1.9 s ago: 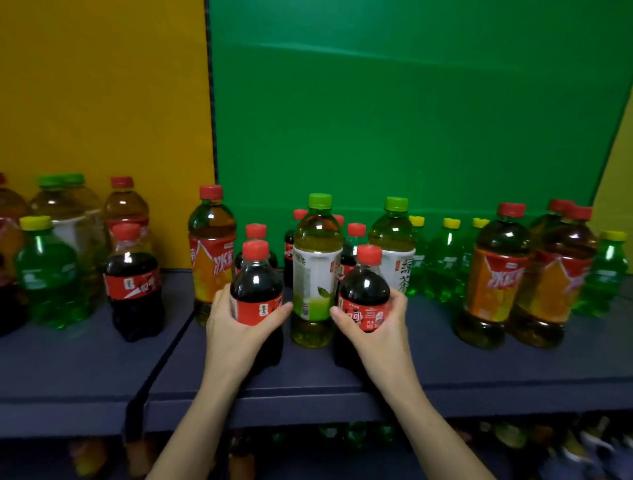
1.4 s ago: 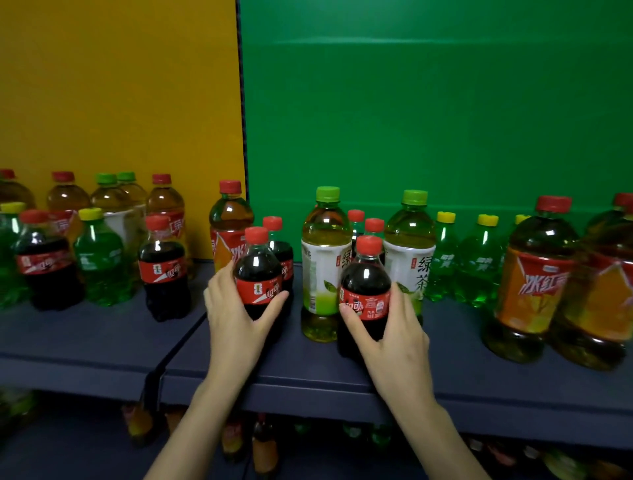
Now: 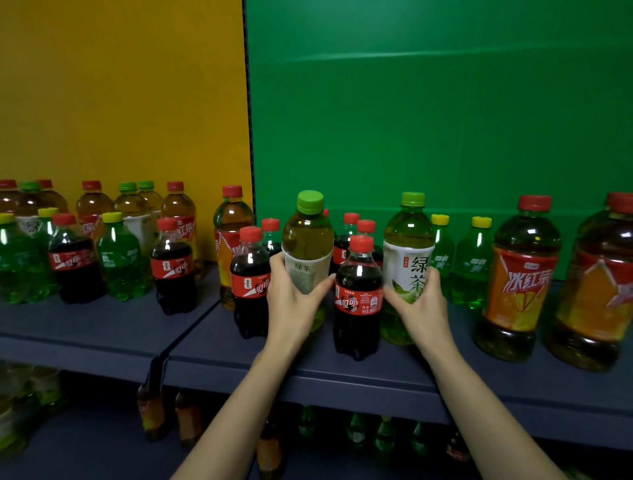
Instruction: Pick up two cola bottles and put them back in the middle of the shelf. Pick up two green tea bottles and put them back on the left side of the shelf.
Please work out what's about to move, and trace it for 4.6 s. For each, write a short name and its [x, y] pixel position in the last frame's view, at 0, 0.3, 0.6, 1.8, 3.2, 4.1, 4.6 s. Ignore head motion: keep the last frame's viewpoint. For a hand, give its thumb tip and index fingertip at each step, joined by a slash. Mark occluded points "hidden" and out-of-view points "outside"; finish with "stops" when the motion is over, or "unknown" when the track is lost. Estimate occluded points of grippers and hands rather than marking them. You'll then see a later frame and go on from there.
green tea bottle with white label: [308, 261] [288, 245] [234, 261] outside outside outside outside
green tea bottle with white label: [408, 269] [444, 263] [442, 249] outside outside outside outside
left hand: [336, 276]/[303, 252] [324, 259]/[286, 228] [273, 273]/[243, 234] outside outside outside outside
right hand: [378, 284]/[405, 266] [404, 280]/[439, 257] [391, 277]/[434, 235] outside outside outside outside/[21, 229]

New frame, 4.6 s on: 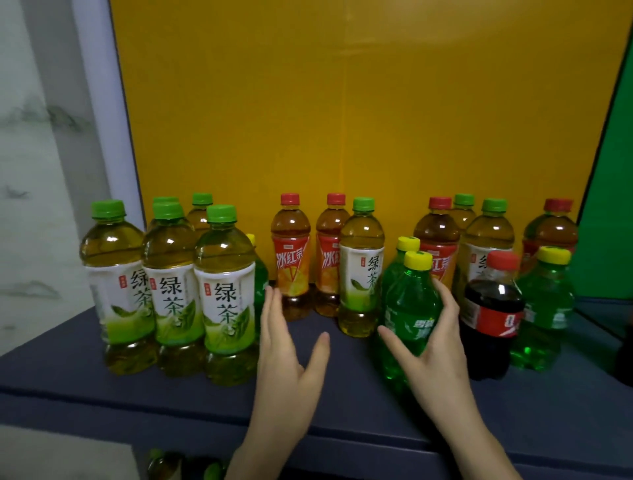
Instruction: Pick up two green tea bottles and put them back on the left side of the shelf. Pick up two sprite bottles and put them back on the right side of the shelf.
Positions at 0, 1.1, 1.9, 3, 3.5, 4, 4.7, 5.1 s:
small green Sprite bottle with yellow cap: [259, 282] [253, 271] [291, 289] outside outside outside outside outside
small green Sprite bottle with yellow cap: [411, 317] [410, 315] [407, 320] outside hidden hidden outside outside
left hand: [325, 327]/[277, 274] [279, 267]/[236, 250] [321, 291]/[275, 270] outside unknown
right hand: [377, 330]/[428, 274] [376, 339]/[423, 275] [368, 344]/[412, 295] outside unknown

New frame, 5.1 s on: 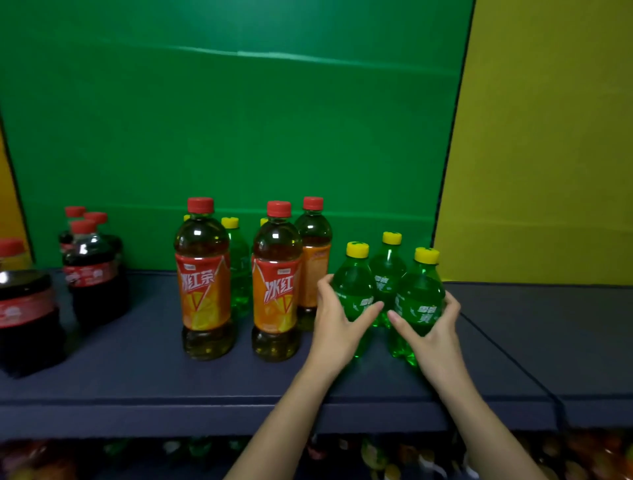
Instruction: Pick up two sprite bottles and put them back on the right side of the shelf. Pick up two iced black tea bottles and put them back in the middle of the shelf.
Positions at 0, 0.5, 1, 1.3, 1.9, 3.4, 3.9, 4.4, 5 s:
iced black tea bottle with red-orange label: [204, 279] [204, 279] [204, 281] [174, 301] outside outside outside outside outside
iced black tea bottle with red-orange label: [277, 281] [277, 281] [279, 279] [267, 290] outside outside outside outside outside
left hand: [381, 307]/[343, 275] [275, 321]/[263, 304] [240, 306]/[213, 284] [213, 323]/[182, 297] outside outside outside outside outside
right hand: [388, 316]/[428, 285] [386, 313]/[410, 280] [241, 318]/[288, 275] [225, 322]/[260, 288] outside outside outside outside outside

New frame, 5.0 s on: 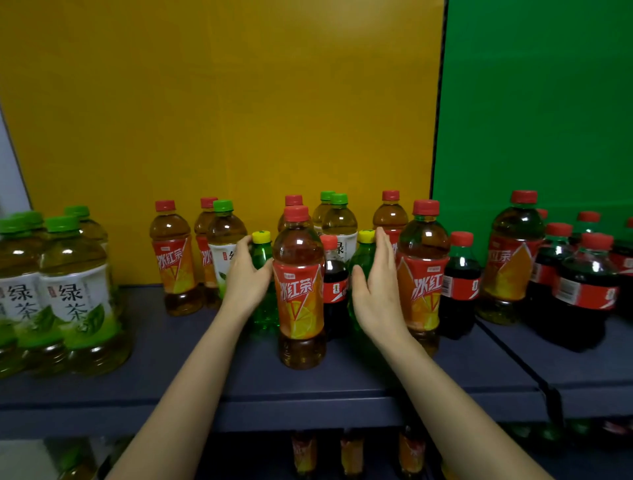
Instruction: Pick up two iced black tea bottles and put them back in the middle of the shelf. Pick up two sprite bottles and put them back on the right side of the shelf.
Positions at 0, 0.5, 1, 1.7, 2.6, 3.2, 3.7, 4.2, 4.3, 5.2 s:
small green Sprite bottle with yellow cap: [263, 282] [260, 287] [246, 300] [245, 333] outside outside outside outside outside outside
small green Sprite bottle with yellow cap: [363, 272] [364, 285] [356, 292] [375, 319] outside outside outside outside outside outside
left hand: [279, 252]/[254, 230] [282, 263]/[263, 243] [264, 279]/[251, 268] [289, 330]/[260, 303] outside outside outside outside outside outside
right hand: [355, 263]/[378, 223] [347, 254]/[369, 240] [331, 276]/[360, 248] [343, 334]/[377, 297] outside outside outside outside outside outside

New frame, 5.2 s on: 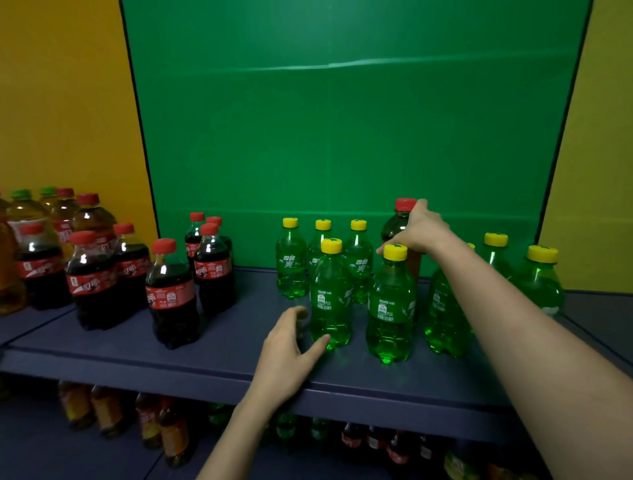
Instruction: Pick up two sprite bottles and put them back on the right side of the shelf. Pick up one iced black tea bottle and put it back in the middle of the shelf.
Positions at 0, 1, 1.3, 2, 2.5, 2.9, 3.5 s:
iced black tea bottle with red-orange label: [402, 245] [207, 149] [3, 298] outside outside outside outside
iced black tea bottle with red-orange label: [94, 227] [94, 227] [94, 227] [95, 248] [65, 254] outside outside
left hand: [330, 332]/[310, 305] [112, 356]/[110, 352] outside [93, 249]/[103, 239] [79, 251]/[70, 234] outside outside
right hand: [377, 245]/[416, 209] [173, 89]/[239, 56] [3, 255]/[51, 216] outside/[51, 230] outside/[25, 220] outside outside

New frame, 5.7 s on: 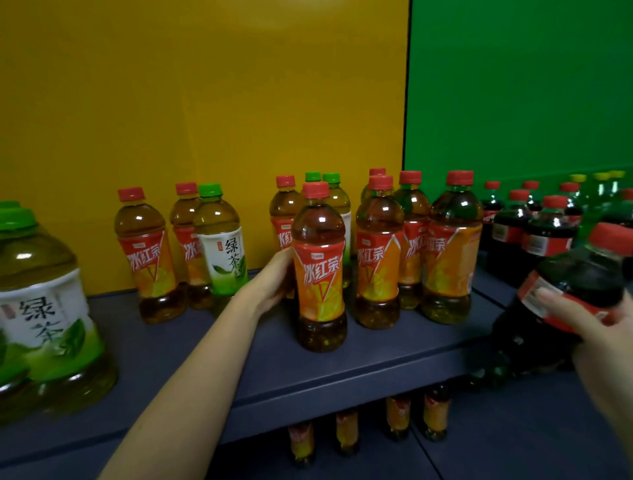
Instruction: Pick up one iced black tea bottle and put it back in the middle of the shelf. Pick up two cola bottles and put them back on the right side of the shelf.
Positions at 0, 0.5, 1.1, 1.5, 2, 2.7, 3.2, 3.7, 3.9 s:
small cola bottle with red cap: hidden [478, 332] [564, 334] outside outside outside [613, 225] [610, 231] [610, 231]
small cola bottle with red cap: hidden [261, 284] [351, 320] outside outside [588, 232] [587, 229] [597, 228] [597, 228]

